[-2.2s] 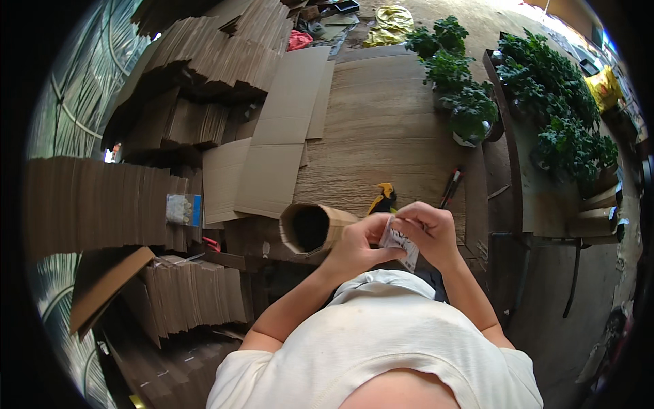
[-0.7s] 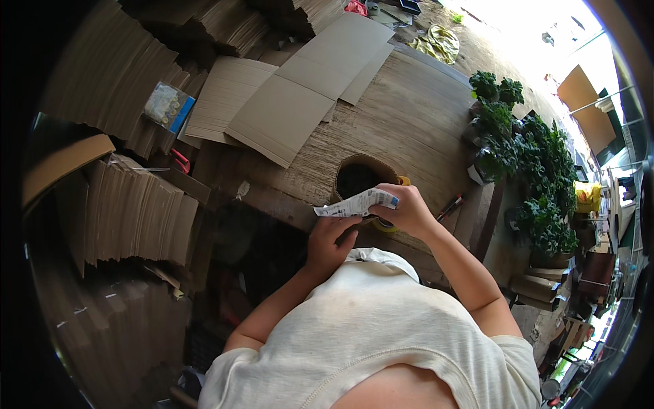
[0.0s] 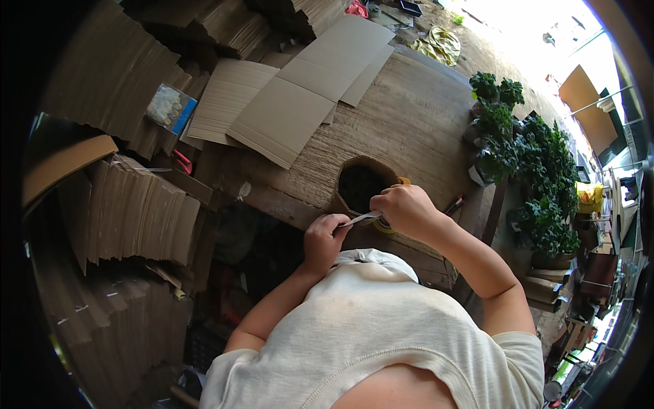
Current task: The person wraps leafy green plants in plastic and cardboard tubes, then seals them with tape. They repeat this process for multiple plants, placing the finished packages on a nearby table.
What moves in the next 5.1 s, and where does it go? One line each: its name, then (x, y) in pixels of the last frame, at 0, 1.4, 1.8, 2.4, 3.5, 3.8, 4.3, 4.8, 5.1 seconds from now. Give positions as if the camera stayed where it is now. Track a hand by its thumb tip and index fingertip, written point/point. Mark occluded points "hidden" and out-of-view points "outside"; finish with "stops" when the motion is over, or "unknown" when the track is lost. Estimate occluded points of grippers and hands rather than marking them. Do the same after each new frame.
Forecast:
cardboard tube package: (366, 190) (396, 254) (422, 355) (456, 361) (528, 281) (533, 285) stops
white shipping label: (361, 219) (385, 276) (411, 351) (441, 355) (515, 280) (518, 287) (537, 288) stops
bushy broad-leaved plant: (538, 221) (538, 221) (538, 221) (538, 221) (538, 221) (538, 221) (538, 221) (525, 215) (528, 202)
right hand: (385, 211)/(381, 210) (427, 274)/(419, 263) (442, 362)/(441, 353) (460, 372)/(457, 369) (523, 294)/(520, 293) (530, 295)/(528, 298) (508, 243)/(514, 242) (505, 223)/(507, 226) (503, 211)/(504, 214)

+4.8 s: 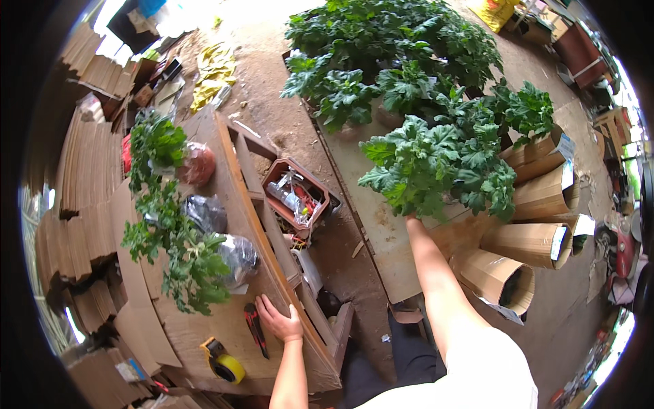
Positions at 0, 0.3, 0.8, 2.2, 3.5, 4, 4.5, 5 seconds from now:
bushy broad-leaved plant: (407, 170) (384, 157) (331, 145) stops
pale narrow-leaved plant in plastic: (465, 123) (465, 123) (465, 123) (455, 123) (407, 134) stops
bright green large-leaved plant in plastic: (519, 112) (519, 112) (519, 112) (519, 112) (513, 116) (492, 106) (477, 95) (484, 126)
right hand: (404, 189)/(415, 181) (385, 181)/(393, 175) (403, 197)/(434, 199) (448, 138)/(452, 134) (479, 129)/(482, 124) (469, 117)/(468, 117) (455, 124)/(458, 124) (466, 147)/(465, 145)

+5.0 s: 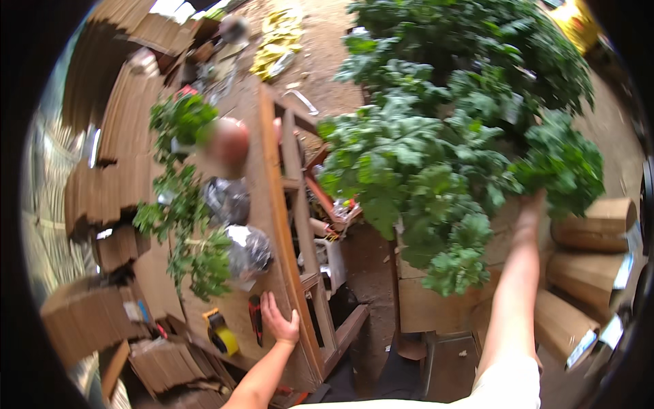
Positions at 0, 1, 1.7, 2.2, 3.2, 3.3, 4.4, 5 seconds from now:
pale narrow-leaved plant in plastic: (465, 151) (465, 151) (465, 151) (465, 151) (465, 151) (465, 151) (519, 189) outside
bright green large-leaved plant in plastic: (557, 167) hidden (143, 210) (192, 192) (150, 215) stops
left hand: (295, 312)/(270, 293) (313, 304)/(285, 286) (258, 292)/(264, 300) (255, 297)/(262, 307) (296, 305)/(285, 293) (299, 301)/(285, 286) (293, 308)/(284, 289) (324, 296)/(309, 276)
right hand: (531, 181)/(531, 177) (581, 67)/(542, 56) (169, 210)/(185, 210) (229, 179)/(233, 177) (470, 259)/(468, 255) (473, 245)/(470, 242) (510, 211)/(497, 200) outside/(394, 377)

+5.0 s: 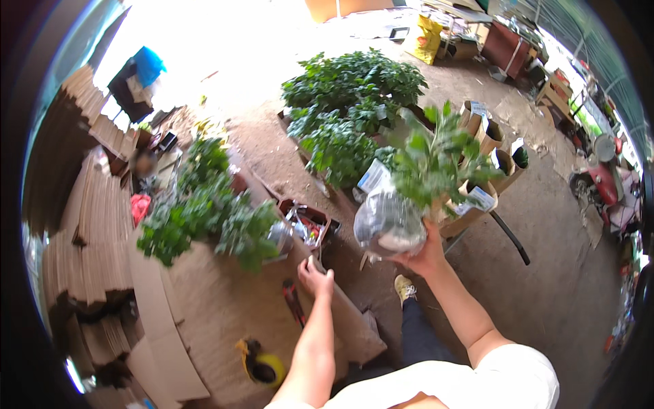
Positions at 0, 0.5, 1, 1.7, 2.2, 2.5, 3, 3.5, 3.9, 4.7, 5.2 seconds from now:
pale narrow-leaved plant in plastic: (419, 191) (372, 364) (440, 357) (316, 317) (317, 338) stops
white shipping label: (374, 178) (306, 348) (279, 337) (253, 274) stops
yellow tape dispenser: (262, 364) (262, 364) (262, 364) (262, 364) (268, 358) (269, 383) (280, 349) (273, 350) (274, 354) stops
long creased cardboard sheet: (160, 322) (160, 322) (160, 322) (160, 322) (160, 322) (160, 322) (160, 322) (160, 322) (160, 322) (167, 337) (203, 328)
left hand: (326, 270)/(309, 257) (310, 342)/(309, 337) (271, 334)/(271, 329) (265, 377)/(244, 368) (273, 363)/(267, 365) (284, 385)/(287, 388) outside unknown
right hand: (425, 217)/(397, 213) (393, 340)/(367, 343) (455, 340)/(427, 339) (351, 322)/(345, 312) (348, 339)/(349, 335) (282, 395)/(296, 384) (301, 352)/(309, 343) (282, 360)/(284, 357) (281, 362)/(276, 356) (227, 382)/(228, 378) (274, 384)/(277, 383)

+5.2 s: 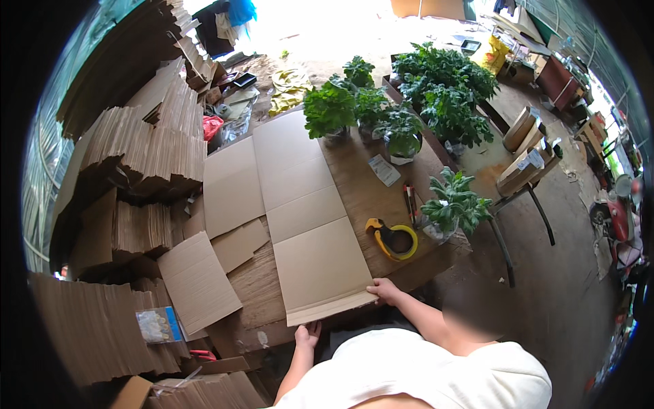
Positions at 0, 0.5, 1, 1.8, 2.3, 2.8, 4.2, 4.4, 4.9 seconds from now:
pale narrow-leaved plant in plastic: (450, 208) (450, 208) (450, 208) (441, 200) (352, 286) (327, 316) (338, 322) (338, 322) (336, 312)
long creased cardboard sheet: (305, 217) (301, 245) (291, 240) (297, 239) (297, 239) (300, 235) (298, 247) stops
left hand: (304, 317)/(307, 313) (315, 339)/(319, 338) (317, 342)/(325, 345) (434, 240)/(423, 221) (391, 300)/(382, 297) (361, 323)/(361, 322) (359, 309)/(362, 307) (360, 309)/(365, 306) (352, 304)/(360, 300)
right hand: (364, 284)/(365, 286) (377, 316)/(378, 319) (431, 277)/(431, 276) (449, 221)/(445, 219) (380, 290)/(384, 259) (350, 299)/(351, 274) (386, 296)/(354, 278) (386, 297)/(359, 278) (383, 290)/(365, 272)

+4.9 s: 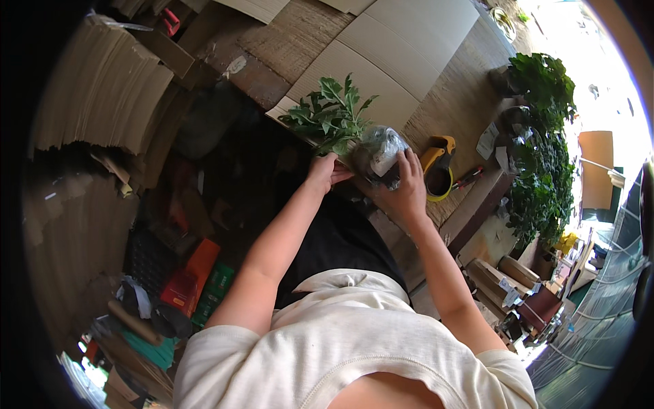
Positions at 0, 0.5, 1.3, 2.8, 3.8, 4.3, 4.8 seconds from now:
pale narrow-leaved plant in plastic: (356, 138) (358, 135) (370, 136) (389, 113) (397, 96) (392, 61) (366, 83)
long creased cardboard sheet: (383, 63) (401, 63) (418, 70) (428, 45) (435, 39) (434, 36) (421, 47)
left hand: (338, 150)/(345, 157) (356, 175)/(353, 162) (352, 166)/(396, 141) (384, 147)/(401, 116) (395, 130)/(415, 94) (392, 122)/(415, 94) (359, 149)/(392, 118)
right hand: (382, 183)/(400, 152) (364, 180)/(394, 151) (374, 174)/(402, 136) (398, 144)/(418, 125) (393, 148)/(415, 112) (412, 108)/(419, 99) (398, 134)/(392, 143)

